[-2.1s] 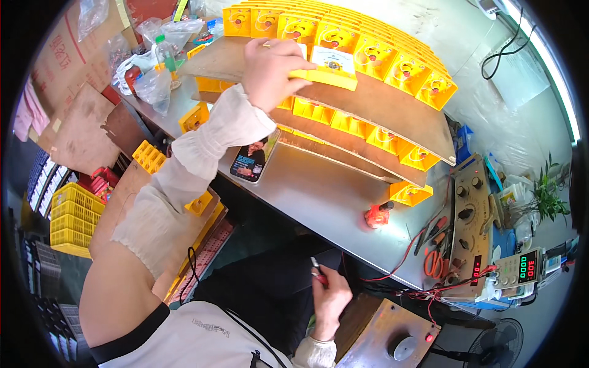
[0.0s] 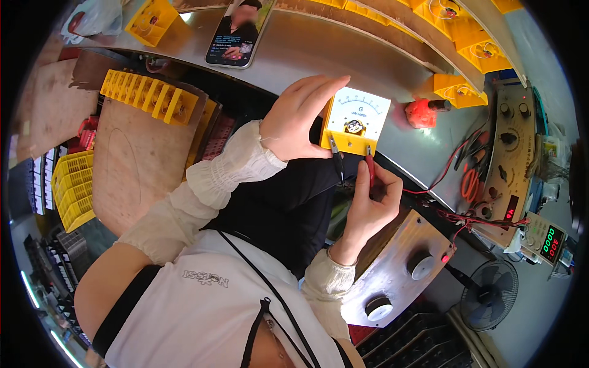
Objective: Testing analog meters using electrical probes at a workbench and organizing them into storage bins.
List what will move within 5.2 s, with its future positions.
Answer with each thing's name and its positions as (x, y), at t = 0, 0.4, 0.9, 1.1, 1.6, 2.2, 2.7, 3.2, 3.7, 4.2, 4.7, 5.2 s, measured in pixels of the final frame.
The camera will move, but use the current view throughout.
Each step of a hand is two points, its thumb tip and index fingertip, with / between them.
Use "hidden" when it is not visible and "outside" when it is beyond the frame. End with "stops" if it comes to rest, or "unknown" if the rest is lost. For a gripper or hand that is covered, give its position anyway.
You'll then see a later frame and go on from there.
yellow analog meter: (356, 121) (352, 133) (386, 304) (384, 304) (383, 304) (384, 303) (394, 298) (346, 129) (351, 131) (350, 131) (354, 124) (62, 97)
red alligator clip probe: (370, 163) (367, 176) hidden hidden hidden hidden hidden (353, 171) (357, 172) (356, 173) (382, 205) (341, 185)
black alligator clip probe: (337, 158) (332, 159) hidden hidden hidden hidden hidden (325, 160) (329, 165) (329, 165) (338, 165) (331, 167)
left hand: (332, 150)/(347, 79) (329, 158)/(353, 101) (351, 210)/(372, 213) (359, 211)/(380, 215) (353, 216)/(369, 222) (330, 222)/(349, 222) (335, 216)/(361, 212) (319, 155)/(344, 88) (319, 156)/(345, 88) (319, 156)/(342, 87) (328, 151)/(336, 84) (87, 90)/(72, 98)
right hand: (363, 163)/(374, 167) (332, 167)/(384, 154) (382, 295)/(390, 314) (381, 298)/(386, 317) (381, 298)/(387, 316) (380, 298)/(387, 316) (390, 289)/(398, 306) (335, 160)/(377, 146) (344, 173)/(373, 162) (342, 177)/(361, 175) (366, 192)/(376, 192) (331, 177)/(340, 175)

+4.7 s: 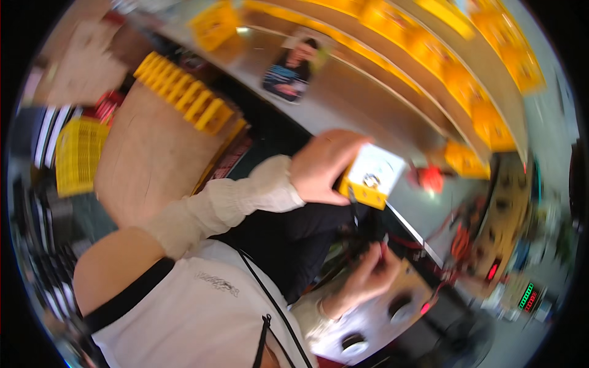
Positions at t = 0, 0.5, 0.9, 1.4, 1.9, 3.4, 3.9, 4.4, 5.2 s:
yellow analog meter: (372, 176) (114, 58) (146, 60) stops
yellow analog meter: (446, 15) (446, 15) (446, 15) (446, 15) outside (376, 182) (376, 181) (375, 181) (268, 136)
red alligator clip probe: (383, 250) (349, 227) (359, 253) (355, 249) (347, 237) (380, 233) (378, 218) (378, 218) (323, 231)
black alligator clip probe: (354, 210) (344, 209) (355, 237) (354, 235) (343, 221) (352, 208) (353, 208) (352, 208) (313, 212)
left hand: (346, 195)/(369, 141) (130, 65)/(112, 65) (143, 66)/(140, 69) (134, 55)/(126, 56) (437, 19)/outside (346, 195)/(382, 147) (342, 195)/(382, 147) (345, 197)/(379, 146) (264, 170)/(233, 119)
right hand: (371, 237)/(379, 238) (342, 218)/(349, 218) (353, 242)/(360, 242) (352, 242)/(360, 241) (339, 229)/(347, 227) (373, 230)/(381, 238) (372, 214)/(379, 221) (371, 215)/(379, 220) (311, 217)/(322, 213)

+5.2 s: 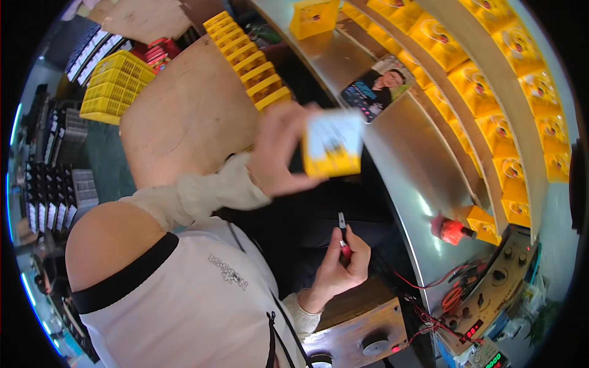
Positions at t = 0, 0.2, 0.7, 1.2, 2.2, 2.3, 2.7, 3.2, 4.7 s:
yellow analog meter: (332, 144) (241, 110) (250, 126) stops
yellow analog meter: hidden hidden hidden hidden (416, 211) (414, 209) (414, 212) (410, 214) (351, 332)
red alligator clip probe: (345, 248) (359, 257) (372, 268) (367, 263) (376, 270) (379, 262) (379, 251) (389, 254) hidden
black alligator clip probe: (342, 227) (359, 241) (375, 253) (369, 249) (382, 253) (385, 243) (385, 232) (382, 231) hidden
left hand: (315, 173)/(308, 115) (233, 111)/(228, 104) (239, 109)/(219, 93) unknown
right hand: (339, 232)/(351, 231) (355, 243)/(362, 241) (372, 256)/(377, 255) (363, 252)/(373, 252) (374, 251)/(379, 260) (376, 241)/(382, 252) (376, 231)/(381, 241) (383, 249)/(392, 254) (341, 324)/(353, 345)

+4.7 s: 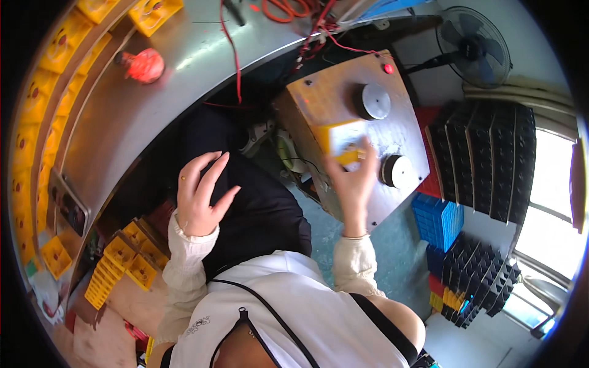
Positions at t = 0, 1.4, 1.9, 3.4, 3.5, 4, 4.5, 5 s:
yellow analog meter: (342, 144) (144, 152) (142, 153) (147, 139) (148, 139) (101, 218) (137, 281) (132, 286)
red alligator clip probe: hidden (183, 155) (187, 151) (196, 182) (215, 190) (233, 161) (222, 142) (243, 142)
black alligator clip probe: hidden (160, 189) (159, 190) (177, 174) (195, 182) (213, 158) (205, 142) (226, 143)
left hand: (230, 185)/(223, 153) (163, 180)/(100, 160) (162, 179)/(99, 158) (167, 164)/(107, 148) (169, 165)/(109, 148) (130, 231)/(81, 242) (135, 291)/(143, 277) (83, 300)/(77, 313)
right hand: (327, 160)/(364, 140) (184, 169)/(181, 141) (188, 167)/(194, 148) (183, 185)/(182, 175) (197, 191)/(198, 180) (216, 168)/(219, 157) (208, 148)/(212, 139) (229, 147)/(232, 138)

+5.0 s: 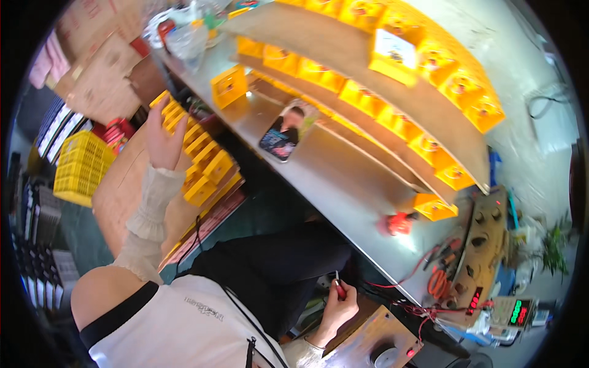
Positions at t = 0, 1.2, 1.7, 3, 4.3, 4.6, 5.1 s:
yellow analog meter: (394, 57) (349, 228) (349, 227) (344, 261) outside stops
red alligator clip probe: (341, 291) (328, 264) (351, 270) hidden hidden hidden hidden
black alligator clip probe: (337, 278) (329, 250) (327, 252) hidden hidden hidden hidden
left hand: (189, 115)/(174, 96) (324, 243)/(348, 197) (323, 242)/(348, 198) (319, 265)/(348, 241) (321, 299)/(323, 297) (318, 299)/(322, 299) (320, 296)/(324, 295)
right hand: (335, 281)/(342, 282) (323, 253)/(332, 260) (344, 269)/(352, 273) (310, 265)/(361, 269) outside stops

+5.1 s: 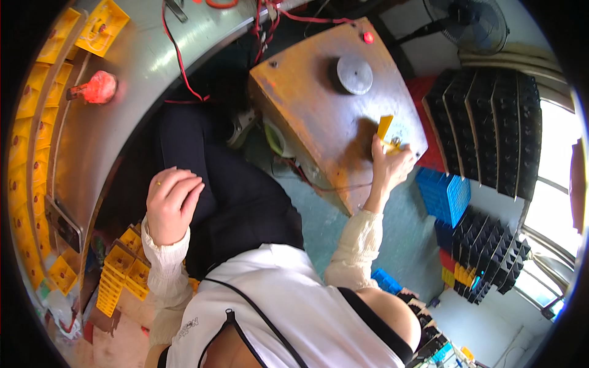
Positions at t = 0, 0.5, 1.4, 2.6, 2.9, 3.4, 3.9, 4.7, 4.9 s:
yellow analog meter: (390, 135) (224, 110) (110, 174) (126, 316) (136, 286) (137, 294) stops
red alligator clip probe: hidden hidden (156, 160) (197, 158) (198, 147) (212, 141) (226, 137) (226, 145) (226, 148)
black alligator clip probe: hidden hidden (134, 202) (184, 161) (183, 149) (196, 140) (211, 136) (209, 143) (208, 146)
left hand: (199, 185)/(195, 181) (203, 191)/(174, 152) (139, 192)/(79, 183) (128, 325)/(128, 319) (142, 301)/(141, 291) (135, 261)/(119, 290) (94, 268)/(75, 299) unknown
right hand: (376, 138)/(409, 146) (218, 150)/(249, 100) (159, 170)/(160, 156) (184, 167)/(185, 156) (186, 155)/(188, 144) (197, 147)/(200, 136) (216, 141)/(216, 130) (229, 169)/(228, 158) (212, 154)/(211, 143)

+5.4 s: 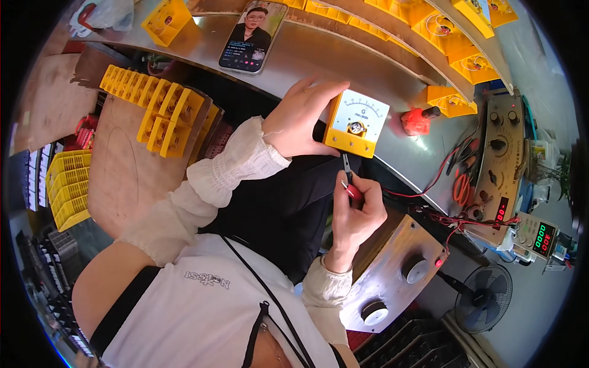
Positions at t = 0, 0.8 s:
red alligator clip probe: (353, 191) (373, 178)
black alligator clip probe: (348, 170) (337, 161)
right hand: (339, 174)/(350, 180) (366, 178)/(373, 181)

